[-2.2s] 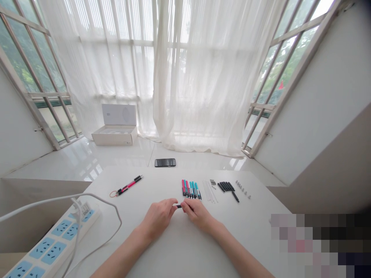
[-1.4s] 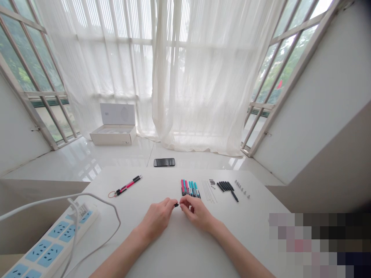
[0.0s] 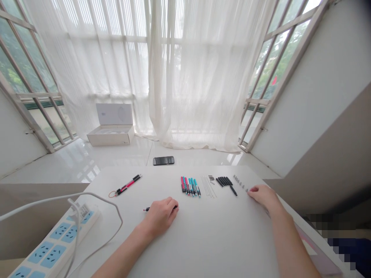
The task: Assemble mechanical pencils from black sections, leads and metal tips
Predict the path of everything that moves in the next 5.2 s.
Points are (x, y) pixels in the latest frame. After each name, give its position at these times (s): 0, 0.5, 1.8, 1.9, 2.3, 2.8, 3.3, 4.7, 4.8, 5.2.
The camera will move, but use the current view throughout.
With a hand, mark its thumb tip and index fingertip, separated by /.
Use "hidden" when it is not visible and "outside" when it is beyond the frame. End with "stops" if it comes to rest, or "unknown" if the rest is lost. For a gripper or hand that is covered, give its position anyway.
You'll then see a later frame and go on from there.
pink pencil barrel: (162, 208) (162, 208) (172, 202) (173, 203) (173, 202) (172, 205) (174, 202) (171, 207) (172, 205) (176, 202)
black grip section: (176, 207) (176, 207) (178, 201) (178, 201) (178, 200) (177, 204) (178, 201) (177, 206) (179, 204) (184, 198)
right hand: (250, 194)/(250, 195) (245, 189)/(245, 191) (179, 202)/(180, 206) (180, 203)/(179, 204) (181, 203)/(178, 203) (180, 202)/(179, 206) (181, 203)/(178, 202) (178, 209)/(176, 211) (179, 205)/(178, 207) (181, 194)/(191, 208)

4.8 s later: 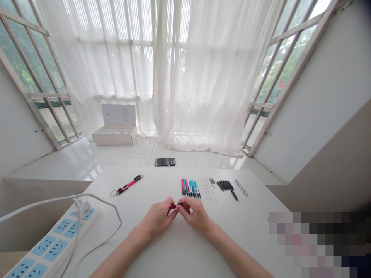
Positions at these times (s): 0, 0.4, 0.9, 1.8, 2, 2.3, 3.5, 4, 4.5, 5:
black grip section: (179, 206) (184, 200) (186, 204) (180, 203) (181, 203) (179, 202) (183, 200) (181, 199) (181, 200) (179, 203)
left hand: (177, 209)/(174, 212) (178, 207)/(178, 207) (178, 203)/(174, 221) (174, 205)/(175, 209) (174, 206)/(175, 208) (174, 206)/(175, 208) (169, 205)/(173, 207) (173, 205)/(177, 203) (173, 204)/(171, 206) (174, 207)/(174, 210)
right hand: (179, 207)/(178, 209) (181, 196)/(190, 211) (180, 202)/(183, 223) (182, 202)/(181, 205) (181, 205)/(179, 201) (182, 203)/(180, 202) (183, 200)/(185, 198) (183, 198)/(186, 198) (182, 200)/(184, 198) (180, 204)/(180, 203)

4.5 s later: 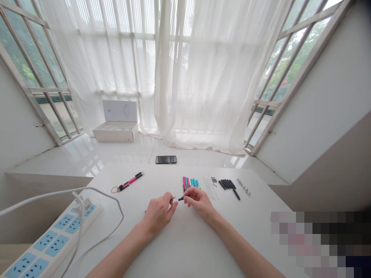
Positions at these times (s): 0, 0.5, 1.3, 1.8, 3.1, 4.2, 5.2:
black grip section: (183, 198) (181, 201) (180, 204) (217, 183) hidden (247, 196) (247, 196)
thin white lead refill: (174, 198) hidden hidden (177, 202) (180, 202) (182, 202) (184, 203)
left hand: (174, 202)/(172, 204) (175, 205)/(175, 208) (177, 207)/(175, 210) (178, 209)/(175, 207) (177, 207)/(178, 208) (175, 207)/(176, 211) (177, 206)/(179, 207)
right hand: (184, 198)/(186, 197) (182, 203)/(182, 201) (181, 207)/(180, 206) (216, 184)/(216, 181) (214, 182)/(217, 186) (214, 183)/(213, 184) (193, 196)/(192, 192)

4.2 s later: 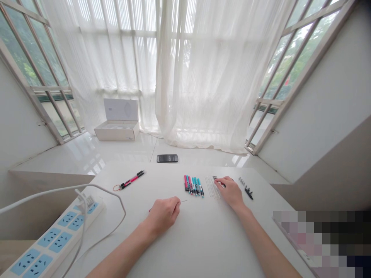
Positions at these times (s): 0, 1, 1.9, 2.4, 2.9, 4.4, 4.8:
pink pencil barrel: (168, 205) (169, 205) (170, 204) (172, 194) (176, 195) (205, 188) (205, 188)
pink pencil barrel: (133, 179) (133, 179) (133, 179) (133, 179) (133, 179) (172, 193) (176, 203)
black grip section: (140, 174) (140, 174) (140, 174) (140, 174) (140, 174) (180, 193) (183, 202)
silver metal tip: (144, 171) (144, 171) (144, 171) (144, 171) (144, 171) (186, 192) hidden
thin white lead refill: (184, 201) (186, 201) (205, 178) (214, 188) (217, 190) stops
left hand: (177, 205)/(178, 209) (179, 204)/(181, 206) (177, 207)/(183, 206) (172, 193)/(171, 182) (175, 190)/(169, 192) (169, 196)/(173, 197) (177, 204)/(177, 206)
right hand: (216, 182)/(215, 183) (195, 194)/(193, 191) (202, 182)/(201, 186) (217, 186)/(216, 190) (184, 204)/(182, 204) (189, 195)/(191, 204) (187, 195)/(194, 211)

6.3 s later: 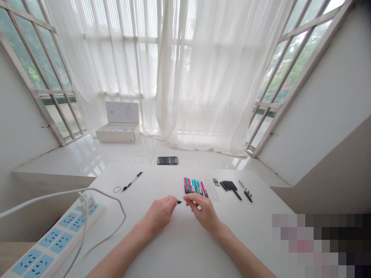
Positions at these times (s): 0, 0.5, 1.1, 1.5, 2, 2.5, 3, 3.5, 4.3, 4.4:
pink pencil barrel: (172, 204) (163, 208) (163, 209) (163, 209) (163, 209) (167, 206) (174, 204) (175, 204) stops
black grip section: (248, 196) (248, 196) (248, 196) (249, 197) (236, 195) (239, 195) stops
silver metal tip: (184, 201) (209, 183) (255, 199) stops
left hand: (174, 204)/(177, 208) (176, 206)/(177, 209) (178, 209)/(177, 213) (178, 210)/(177, 212) (177, 210)/(177, 212) (176, 207)/(183, 202) (179, 206)/(177, 208) stops
right hand: (189, 201)/(184, 201) (211, 186)/(207, 187) (258, 202)/(256, 202) (250, 197)/(254, 202) (237, 198)/(242, 203) (207, 187)/(214, 198) (184, 201)/(189, 212) (184, 206)/(184, 210) (185, 204)/(183, 204) (184, 207)/(183, 202)

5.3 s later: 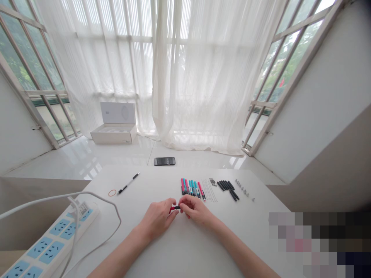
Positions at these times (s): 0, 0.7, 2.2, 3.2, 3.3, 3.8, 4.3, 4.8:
pink pencil barrel: (172, 208) (168, 205) (166, 206) (167, 208) (167, 208) (167, 208) (165, 211) (164, 209)
black grip section: (177, 208) (184, 198) (209, 185) (229, 197) (229, 197) (230, 198) (230, 198) hidden
left hand: (175, 211)/(175, 209) (172, 206)/(175, 207) (173, 206)/(174, 207) (174, 209)/(175, 211) (174, 209)/(175, 211) (174, 210)/(175, 211) (175, 210)/(171, 216) (172, 208)/(171, 213)
right hand: (180, 206)/(180, 209) (186, 197)/(188, 197) (210, 180)/(209, 179) (228, 190)/(237, 195) (228, 193)/(236, 197) (223, 187)/(229, 191) (182, 210)/(180, 212) (217, 188)/(215, 188)

